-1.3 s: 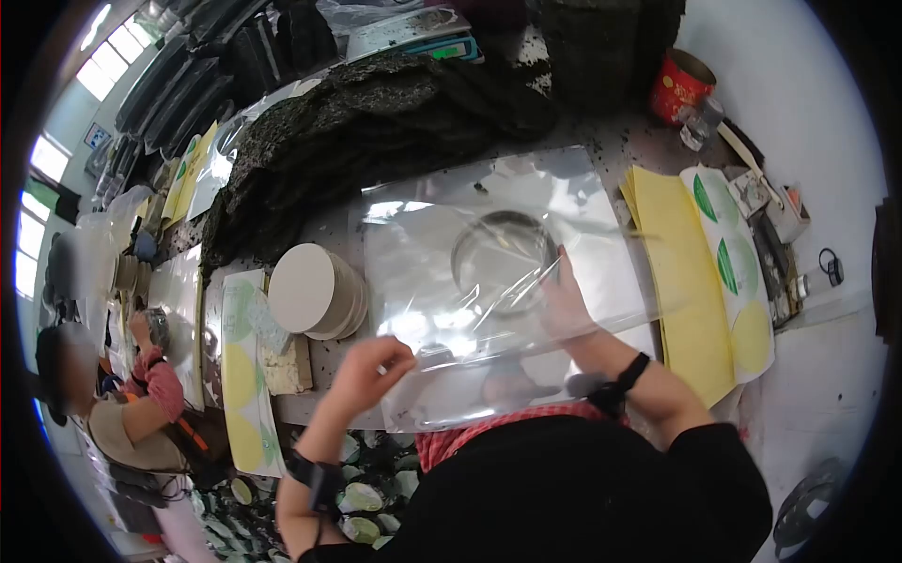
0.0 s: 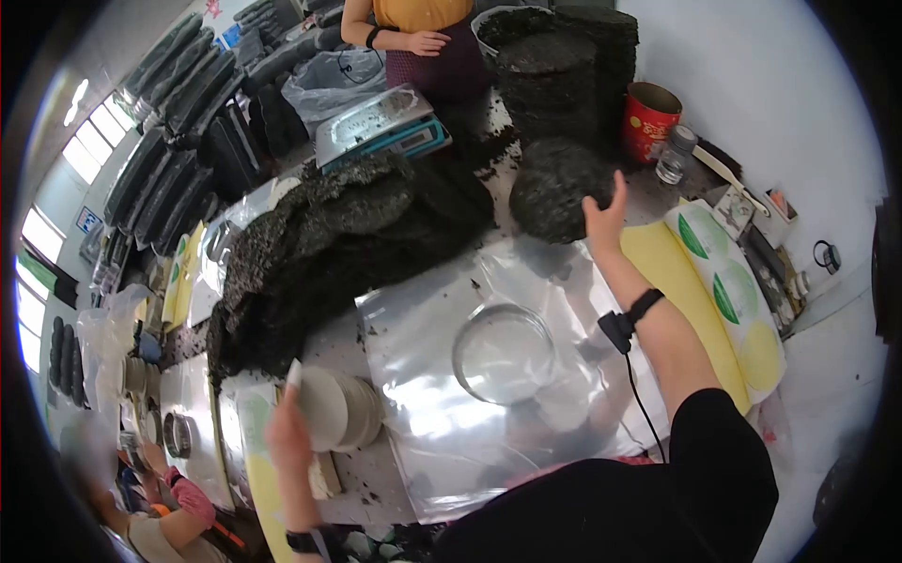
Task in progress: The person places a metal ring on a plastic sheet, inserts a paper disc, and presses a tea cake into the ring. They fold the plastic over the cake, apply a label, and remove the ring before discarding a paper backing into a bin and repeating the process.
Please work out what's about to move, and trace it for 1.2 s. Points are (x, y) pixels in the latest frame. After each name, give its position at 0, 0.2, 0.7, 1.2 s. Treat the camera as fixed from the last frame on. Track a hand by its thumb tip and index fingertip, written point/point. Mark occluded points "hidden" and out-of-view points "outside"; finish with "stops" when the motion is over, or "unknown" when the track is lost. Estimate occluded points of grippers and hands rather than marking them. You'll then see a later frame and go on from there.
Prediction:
white paper disc: (317, 407) (435, 361) (505, 366) hidden
dark round tea cake: (561, 190) (601, 231) (592, 291) (508, 368)
left hand: (303, 414)/(298, 386) (440, 398)/(456, 372) (544, 393)/(540, 350) (477, 372)/(465, 335)
right hand: (590, 201)/(617, 177) (648, 241)/(649, 222) (634, 289)/(616, 277) (531, 347)/(529, 308)

